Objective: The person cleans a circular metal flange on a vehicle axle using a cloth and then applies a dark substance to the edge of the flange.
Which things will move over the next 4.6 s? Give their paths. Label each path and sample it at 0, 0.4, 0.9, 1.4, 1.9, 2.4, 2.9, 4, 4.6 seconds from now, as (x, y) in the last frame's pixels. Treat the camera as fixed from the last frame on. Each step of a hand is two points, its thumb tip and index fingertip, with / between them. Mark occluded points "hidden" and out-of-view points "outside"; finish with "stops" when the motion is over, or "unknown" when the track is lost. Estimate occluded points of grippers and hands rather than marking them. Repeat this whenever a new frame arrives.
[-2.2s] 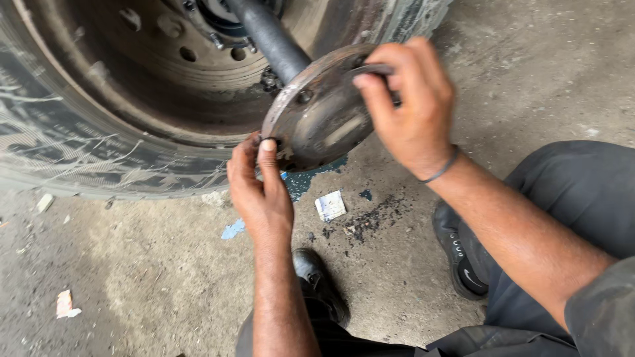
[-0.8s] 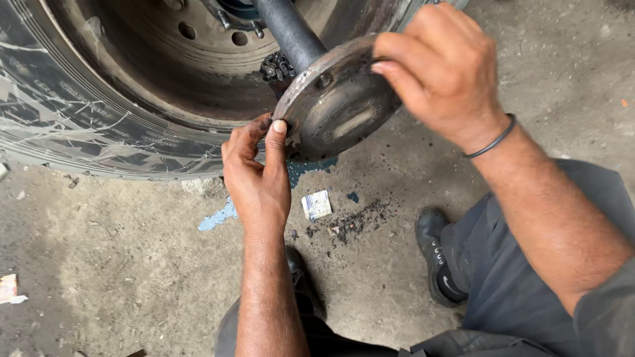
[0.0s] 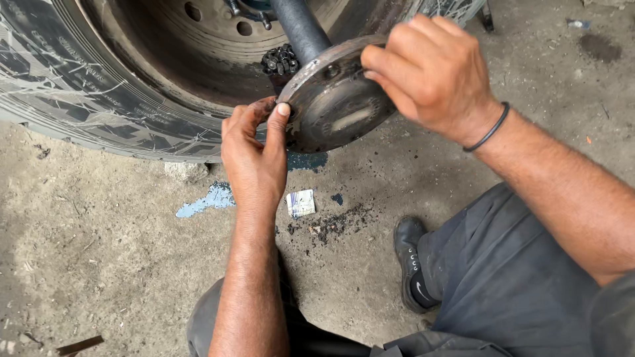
metal ring scraper: (367, 70) (366, 72) (405, 74) (407, 81) (397, 78) (399, 85) (409, 48) (406, 68) (400, 60)
left hand: (286, 107)/(277, 107) (288, 106)/(278, 106) (280, 108)/(273, 109) (284, 109)/(274, 109) (282, 109)/(273, 109) (285, 110)/(274, 110) (280, 112)/(269, 115) stops
right hand: (358, 72)/(365, 61) (365, 75)/(371, 70) (390, 62)/(398, 59) (402, 70)/(410, 64) (387, 62)/(396, 55) (388, 69)/(396, 63) (393, 28)/(403, 21) (393, 60)/(400, 50) (380, 55)/(386, 48)

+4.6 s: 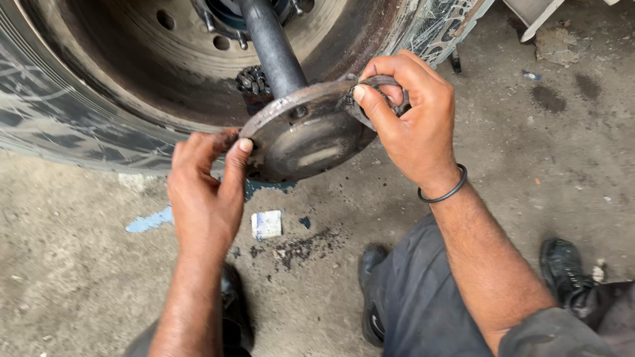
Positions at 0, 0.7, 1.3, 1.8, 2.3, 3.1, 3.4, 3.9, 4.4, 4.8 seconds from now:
metal ring scraper: (380, 100) (386, 94) (389, 120) (386, 119) (392, 132) (403, 111) (400, 108) (387, 128) (386, 125) (389, 123)
right hand: (361, 93)/(367, 87) (371, 75)/(377, 67) (381, 105)/(389, 102) (375, 109)/(383, 104) (388, 116)/(395, 114) (388, 101)/(395, 98) (385, 99)/(392, 95) (380, 115)/(385, 109) (382, 113)/(387, 109) (382, 106)/(388, 105)

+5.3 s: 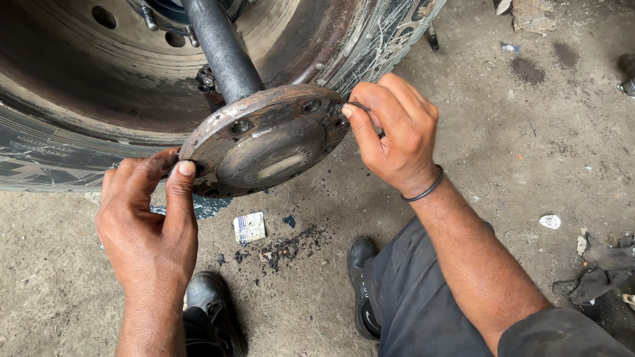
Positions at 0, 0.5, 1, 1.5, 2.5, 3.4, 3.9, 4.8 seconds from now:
metal ring scraper: (361, 116) (356, 134) (349, 138) (351, 128) (354, 141) (365, 130) (354, 125) (366, 141)
right hand: (352, 103)/(360, 101) (347, 122)/(354, 122) (346, 122)/(351, 123) (350, 103)/(355, 104) (351, 125)/(355, 122) (359, 114)/(362, 112) (351, 110)/(354, 107) (359, 122)/(363, 120)

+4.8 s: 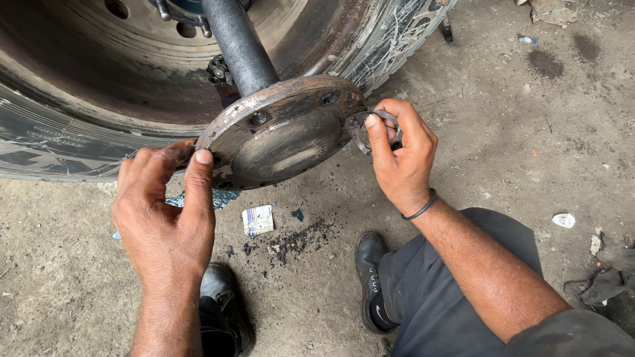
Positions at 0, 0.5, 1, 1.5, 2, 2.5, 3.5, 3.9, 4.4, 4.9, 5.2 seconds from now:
metal ring scraper: (376, 132) (374, 128) (359, 121) (339, 123) (357, 123) (347, 114) (373, 136) (372, 127) (345, 118) (296, 122) (369, 135)
right hand: (370, 112)/(374, 110) (368, 113)/(373, 111) (360, 107)/(365, 105) (350, 111)/(354, 105) (364, 118)/(368, 112) (352, 108)/(356, 98) (368, 123)/(371, 119) (367, 109)/(371, 103) (351, 114)/(355, 107) (305, 114)/(310, 111) (367, 122)/(371, 122)

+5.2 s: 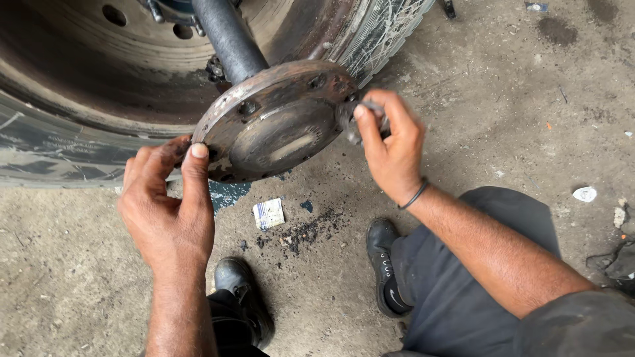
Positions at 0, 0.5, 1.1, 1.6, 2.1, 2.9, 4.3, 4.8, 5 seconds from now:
metal ring scraper: (362, 120) (351, 139) (357, 144) (351, 129) (344, 124) (354, 121) (329, 122) (339, 108) (341, 113)
right hand: (359, 107)/(363, 106) (354, 126)/(352, 135) (357, 130)/(364, 147) (353, 124)/(363, 141) (351, 113)/(349, 125) (361, 108)/(364, 104) (340, 116)/(341, 109) (352, 105)/(355, 98) (352, 112)/(352, 105)

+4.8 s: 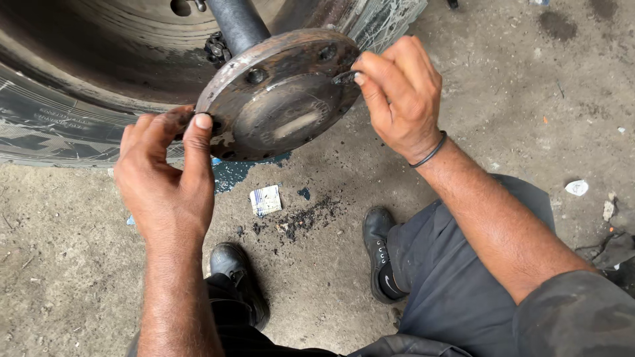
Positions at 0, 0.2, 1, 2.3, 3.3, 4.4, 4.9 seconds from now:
metal ring scraper: (347, 78) (348, 85) (340, 118) (325, 71) (333, 84) (346, 67) (330, 87)
left hand: (206, 113)/(196, 117) (203, 114)/(195, 113) (201, 110)/(192, 112) (219, 152)/(227, 146) (219, 124)/(220, 121) (214, 121)/(214, 125) (215, 120)/(217, 129)
right hand: (361, 76)/(364, 68) (359, 84)/(361, 77) (345, 112)/(347, 108) (332, 63)/(331, 54) (315, 51)/(315, 49) (346, 46)/(345, 46) (323, 65)/(323, 63)

